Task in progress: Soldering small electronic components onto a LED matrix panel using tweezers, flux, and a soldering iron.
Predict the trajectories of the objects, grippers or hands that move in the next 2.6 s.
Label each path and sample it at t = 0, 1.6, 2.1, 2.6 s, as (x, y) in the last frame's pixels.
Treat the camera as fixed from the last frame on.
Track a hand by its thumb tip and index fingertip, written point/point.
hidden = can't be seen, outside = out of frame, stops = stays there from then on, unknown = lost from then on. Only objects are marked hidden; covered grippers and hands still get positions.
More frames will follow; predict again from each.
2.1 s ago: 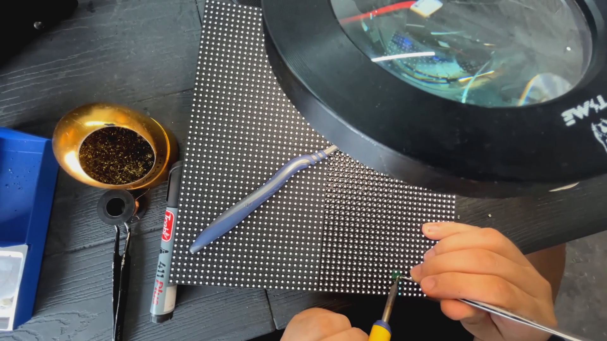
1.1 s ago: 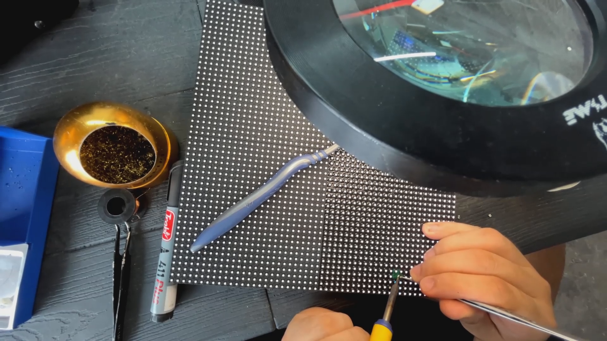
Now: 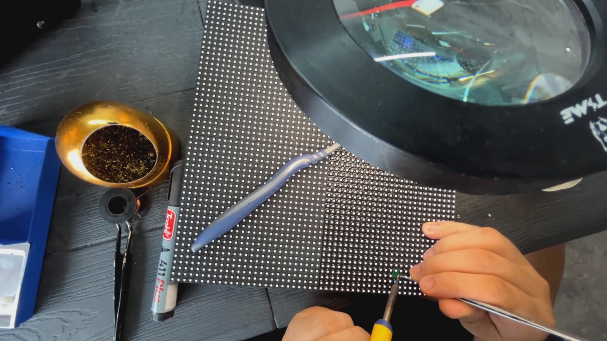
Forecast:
left hand: (356, 337)/outside (358, 333)/outside (466, 257)/(460, 269) (436, 270)/(432, 270)

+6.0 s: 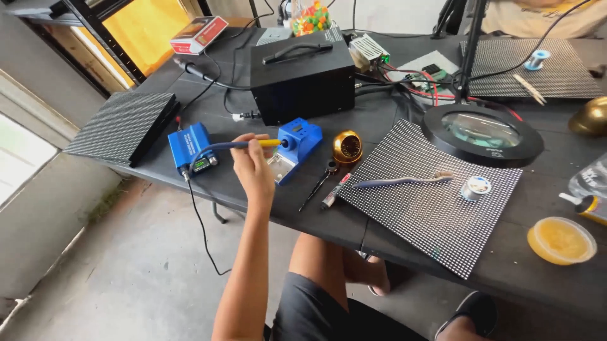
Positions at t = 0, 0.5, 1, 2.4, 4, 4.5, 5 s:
yellow and blue soldering iron: (268, 143) (282, 145) stops
silver tweezers: hidden outside outside (434, 188) (386, 201) (366, 190) (437, 209)
left hand: (252, 142)/(256, 137) (299, 188)/(283, 172) (314, 193)/(312, 190) (433, 189)/(437, 187) (391, 202)/(392, 197) (373, 190)/(379, 182) (449, 213)/(455, 207)

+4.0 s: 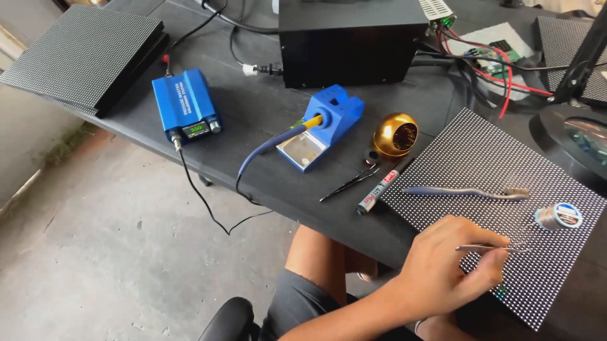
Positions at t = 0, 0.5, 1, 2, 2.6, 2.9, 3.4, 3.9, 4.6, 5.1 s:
silver tweezers: (491, 248) (465, 228) (550, 262) (561, 264) (555, 254) (542, 252) (525, 250) (522, 250) (524, 251) (533, 253)
left hand: (502, 253)/(502, 243) (479, 233)/(482, 216) (566, 270)/(574, 263) (585, 277)/(575, 263) (578, 268)/(567, 258) (564, 270)/(555, 258) (542, 265)/(536, 255) (540, 266)/(533, 255) (546, 264)/(535, 255) (556, 270)/(546, 260)

